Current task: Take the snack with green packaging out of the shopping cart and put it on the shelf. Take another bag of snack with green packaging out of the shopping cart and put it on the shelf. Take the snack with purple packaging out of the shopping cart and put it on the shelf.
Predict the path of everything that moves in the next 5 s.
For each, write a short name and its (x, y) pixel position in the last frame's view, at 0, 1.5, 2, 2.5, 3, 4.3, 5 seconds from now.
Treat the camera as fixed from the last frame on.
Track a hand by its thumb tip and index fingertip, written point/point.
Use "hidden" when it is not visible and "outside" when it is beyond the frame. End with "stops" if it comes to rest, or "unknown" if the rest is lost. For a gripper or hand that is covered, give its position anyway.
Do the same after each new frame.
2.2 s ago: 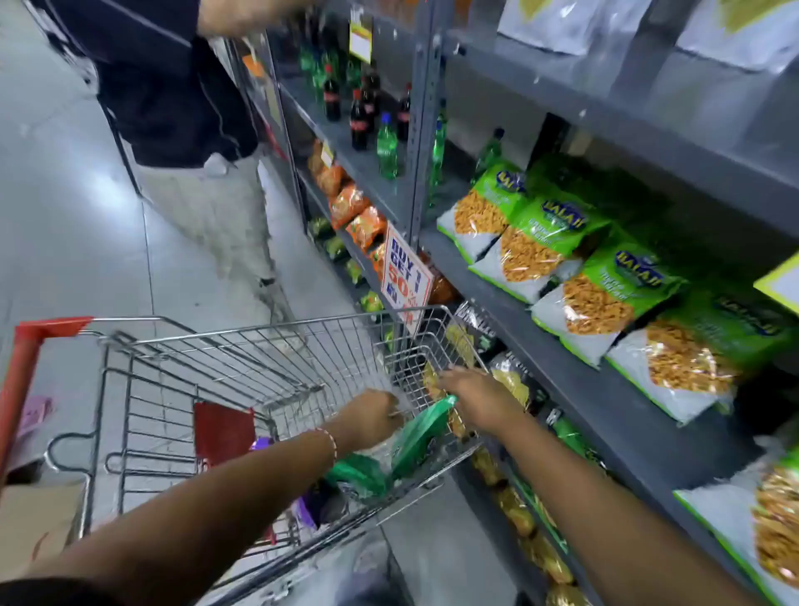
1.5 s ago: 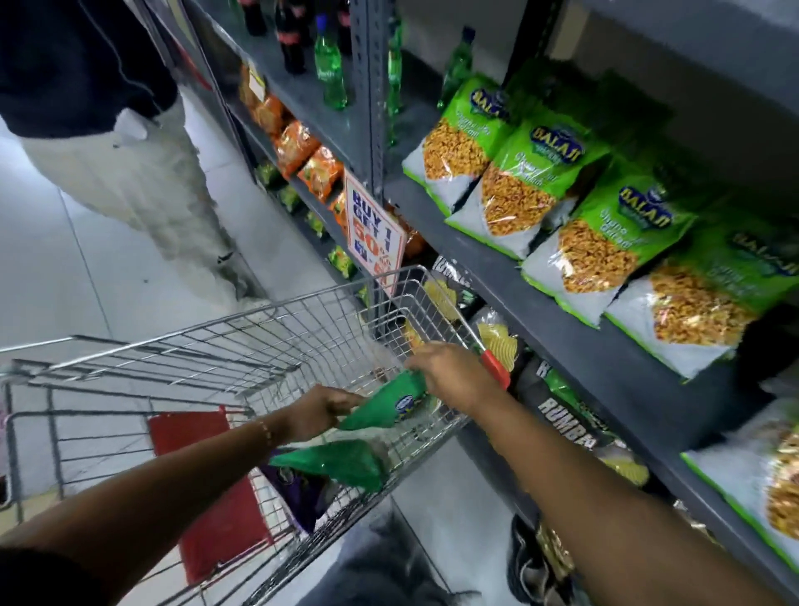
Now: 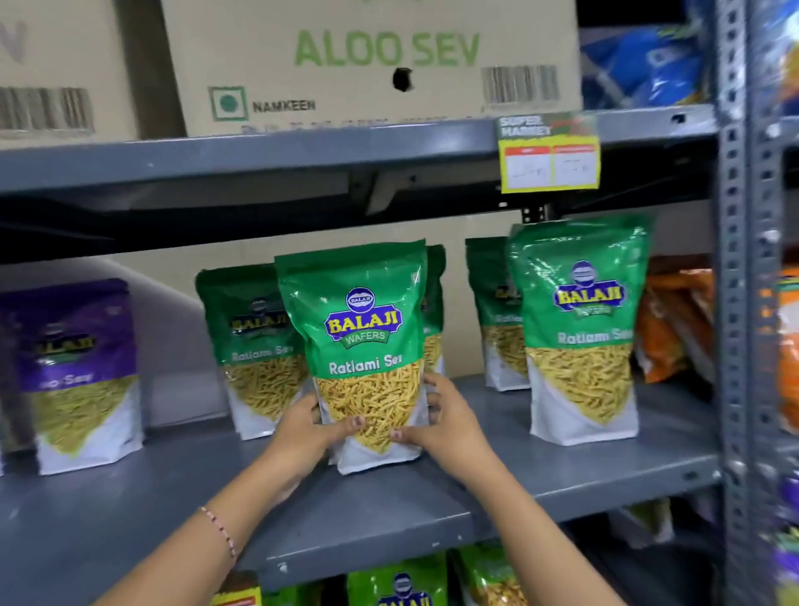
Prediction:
green Ratlami Sev bag: hidden hidden hidden outside (127, 402) hidden hidden

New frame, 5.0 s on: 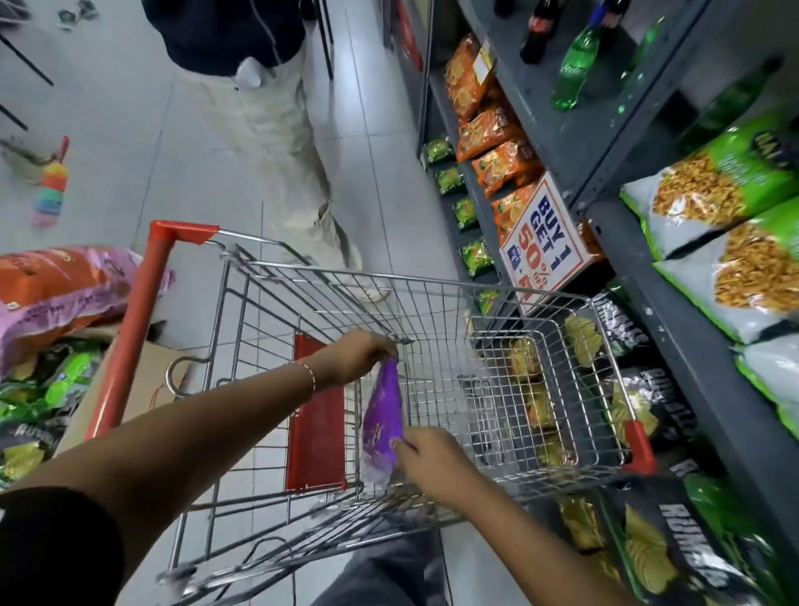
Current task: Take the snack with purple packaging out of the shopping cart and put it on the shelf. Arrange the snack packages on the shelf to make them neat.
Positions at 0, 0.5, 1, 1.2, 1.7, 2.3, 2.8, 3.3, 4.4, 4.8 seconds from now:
right hand: (394, 441)/(403, 467) outside unknown

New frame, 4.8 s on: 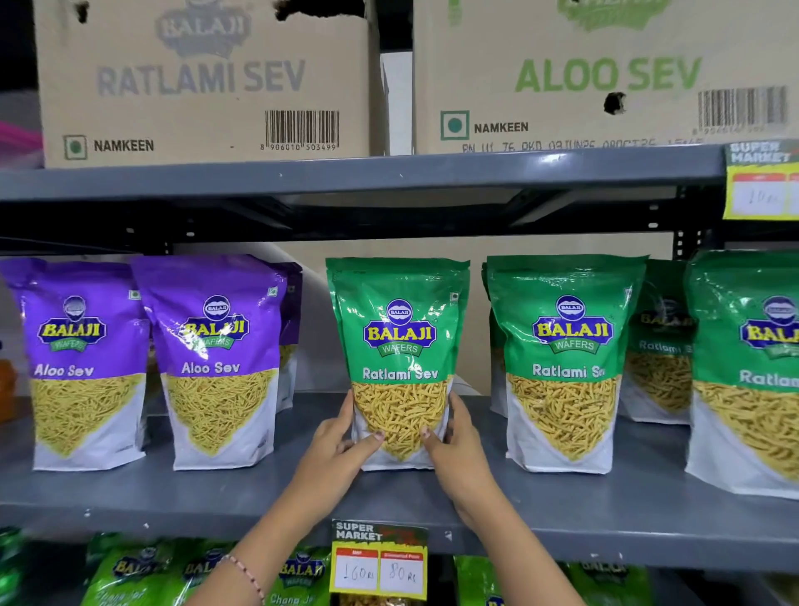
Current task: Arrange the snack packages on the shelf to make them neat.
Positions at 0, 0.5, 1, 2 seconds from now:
purple Aloo Sev bag: (216, 362) (216, 362) (224, 361) (236, 358)
left hand: (382, 432)/(361, 382) (377, 437)/(351, 383) (193, 422)/(181, 410) (203, 411)/(179, 394)
right hand: (418, 431)/(439, 385) (421, 431)/(441, 394) (235, 441)/(270, 405) (241, 433)/(272, 405)

